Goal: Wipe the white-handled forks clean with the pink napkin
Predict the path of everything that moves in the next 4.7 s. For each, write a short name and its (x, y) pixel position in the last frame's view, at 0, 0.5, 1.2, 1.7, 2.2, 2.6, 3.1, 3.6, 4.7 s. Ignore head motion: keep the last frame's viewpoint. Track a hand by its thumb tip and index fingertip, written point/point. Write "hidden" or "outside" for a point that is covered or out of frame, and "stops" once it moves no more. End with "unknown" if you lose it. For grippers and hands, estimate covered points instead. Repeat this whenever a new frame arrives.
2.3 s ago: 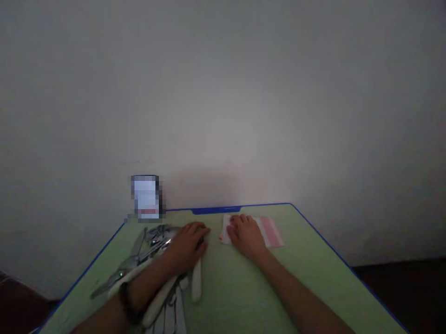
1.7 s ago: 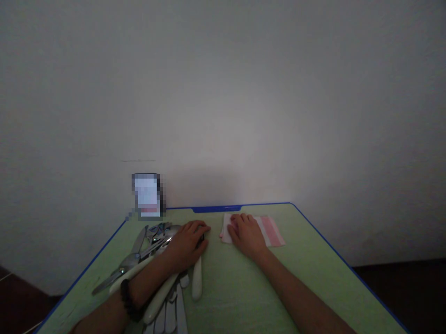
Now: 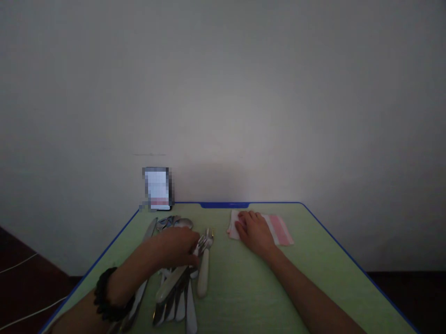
white-handled fork: (205, 263) (205, 263) (205, 263) (205, 263) (205, 263) (205, 263) (205, 263) (222, 272) (216, 245)
white-handled fork: (183, 267) (181, 263) (181, 263) (181, 263) (181, 263) (181, 263) (181, 263) (192, 267) hidden
white-handled spoon: hidden hidden (154, 255) (165, 238) (182, 215) (182, 215) (184, 215) (178, 212) (178, 212)
pile of metal cutlery: (164, 278) (164, 278) (164, 278) (164, 278) (164, 278) (164, 278) (156, 274) (163, 269) (159, 253)
left hand: (194, 259)/(192, 253) (184, 248)/(186, 239) (161, 253)/(174, 226) (166, 241)/(174, 230) (184, 221)/(186, 218) (185, 214)/(188, 207) (198, 235)/(193, 212) (212, 282)/(216, 230) (222, 231)/(219, 236)
right hand: (239, 220)/(239, 218) (238, 221)/(239, 218) (235, 221)/(237, 217) (235, 222)/(236, 217) (235, 222)/(236, 218) (234, 222)/(235, 218) (232, 223)/(234, 218) (235, 219)/(237, 215) (268, 230)/(266, 219)

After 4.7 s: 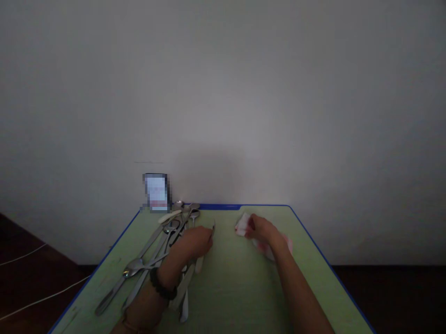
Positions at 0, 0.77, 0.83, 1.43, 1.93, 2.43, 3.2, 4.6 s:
pink and white striped napkin: (259, 234) (235, 179) (237, 178) (242, 175) (236, 194) (230, 183) hidden (217, 206)
white-handled fork: (206, 246) (206, 183) (208, 182) (212, 175) (215, 197) (218, 203) (215, 198) (195, 182)
left hand: (210, 238)/(208, 240) (209, 188)/(216, 187) (210, 186)/(213, 185) (213, 187)/(212, 190) (222, 202)/(221, 203) (225, 208)/(221, 218) (217, 207)/(216, 219) (205, 202)/(195, 208)
right hand: (249, 235)/(249, 225) (236, 168)/(240, 172) (239, 167)/(242, 168) (258, 164)/(249, 150) (239, 171)/(229, 174) (244, 171)/(237, 175) unknown

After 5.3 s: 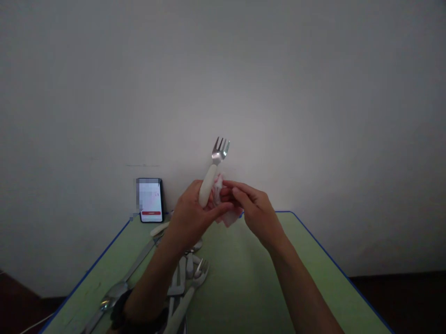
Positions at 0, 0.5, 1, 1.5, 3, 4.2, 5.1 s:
pink and white striped napkin: (226, 200) (246, 194) (244, 189) (240, 190) (238, 180) (223, 192) (232, 185)
white-handled fork: (213, 172) (213, 173) (238, 193) (235, 195) (234, 190) (200, 165) (226, 189)
left hand: (229, 201)/(213, 198) (213, 183)/(213, 197) (234, 202)/(224, 228) (232, 199)/(221, 226) (231, 195)/(218, 224) (213, 190)/(201, 200) (227, 193)/(214, 218)
right hand: (231, 186)/(221, 181) (239, 187)/(237, 182) (263, 170)/(244, 169) (244, 174)/(237, 179) (255, 172)/(244, 168) (234, 185)/(226, 186) (249, 177)/(239, 172)

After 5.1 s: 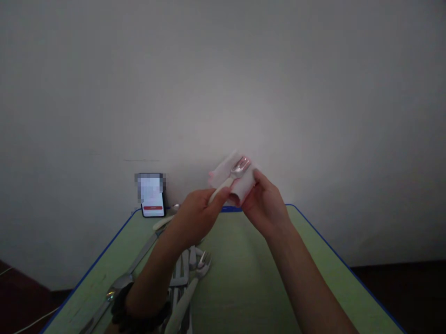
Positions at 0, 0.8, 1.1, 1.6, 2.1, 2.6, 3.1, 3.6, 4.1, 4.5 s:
pink and white striped napkin: (234, 178) (228, 183) (239, 178) (240, 177) (244, 173) (242, 173) (244, 177) (247, 174) (246, 176) (241, 175)
white-handled fork: (229, 182) (226, 185) (228, 192) (234, 186) (235, 183) (237, 180) (234, 181) (235, 183) stops
left hand: (230, 186)/(217, 211) (230, 192)/(214, 220) (230, 199)/(210, 227) (235, 194)/(218, 220) (238, 189)/(230, 210) (227, 191)/(226, 201) (228, 187)/(231, 183) (231, 189)/(234, 189) (232, 188)/(233, 188) (236, 192)/(237, 190)
right hand: (252, 170)/(242, 165) (247, 167)/(233, 163) (258, 163)/(241, 159) (251, 165)/(244, 161) (262, 159)/(247, 152) (253, 167)/(246, 162) (257, 169)/(250, 161) (258, 167)/(251, 159) (257, 170)/(249, 159) (252, 171)/(244, 159)

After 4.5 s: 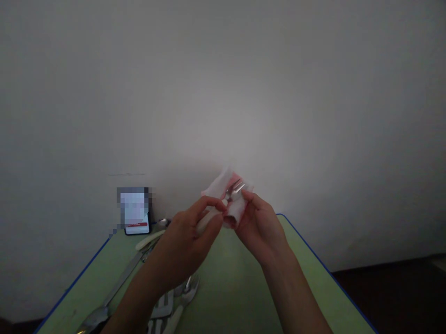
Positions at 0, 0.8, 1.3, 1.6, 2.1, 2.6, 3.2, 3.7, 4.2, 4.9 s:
pink and white striped napkin: (228, 195) (231, 194) (233, 192) (225, 195) (226, 194) (232, 193) (241, 189) (230, 194) (234, 193) (233, 197)
white-handled fork: (220, 207) (221, 205) (218, 206) (219, 202) (221, 203) (219, 204) (231, 199) (229, 201) (227, 198) (224, 212)
left hand: (222, 215)/(224, 211) (227, 214)/(229, 216) (223, 216)/(224, 221) (221, 209)/(223, 215) (226, 212)/(226, 219) (215, 203)/(217, 219) (217, 214)/(217, 205) (227, 214)/(224, 232) (225, 211)/(217, 233) (226, 227)/(211, 249)
right hand: (238, 190)/(231, 178) (237, 191)/(236, 184) (241, 191)/(238, 182) (235, 194)/(228, 184) (236, 194)/(232, 185) (240, 191)/(236, 181) (241, 185)/(241, 180) (233, 189)/(231, 194) (248, 185)/(239, 176) (238, 188)/(236, 183)

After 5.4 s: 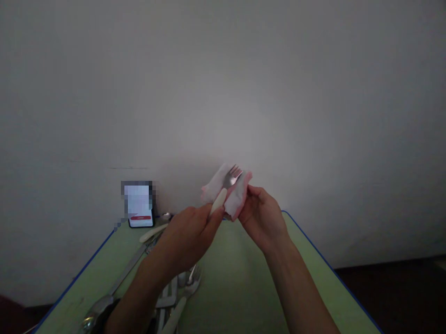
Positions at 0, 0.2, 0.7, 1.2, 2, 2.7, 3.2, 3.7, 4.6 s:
pink and white striped napkin: (227, 189) (228, 190) (228, 197) (237, 187) (241, 195) (237, 190) (240, 193) (241, 195) (230, 221)
white-handled fork: (223, 194) (224, 196) (223, 212) (220, 196) (227, 210) (230, 200) (235, 201) (242, 190) (218, 214)
left hand: (223, 212)/(217, 230) (223, 210)/(212, 236) (229, 223)/(212, 250) (214, 205)/(203, 227) (226, 221)/(207, 254) (233, 210)/(222, 238) (226, 219)/(220, 242) (216, 205)/(208, 225) (206, 196)/(198, 218)
right hand: (244, 181)/(239, 183) (241, 181)/(233, 182) (231, 187)/(227, 185) (240, 182)/(241, 176) (239, 182)/(232, 179) (246, 172)/(226, 176) (244, 173)/(231, 184) (238, 180)/(229, 192) (227, 221)/(217, 210)

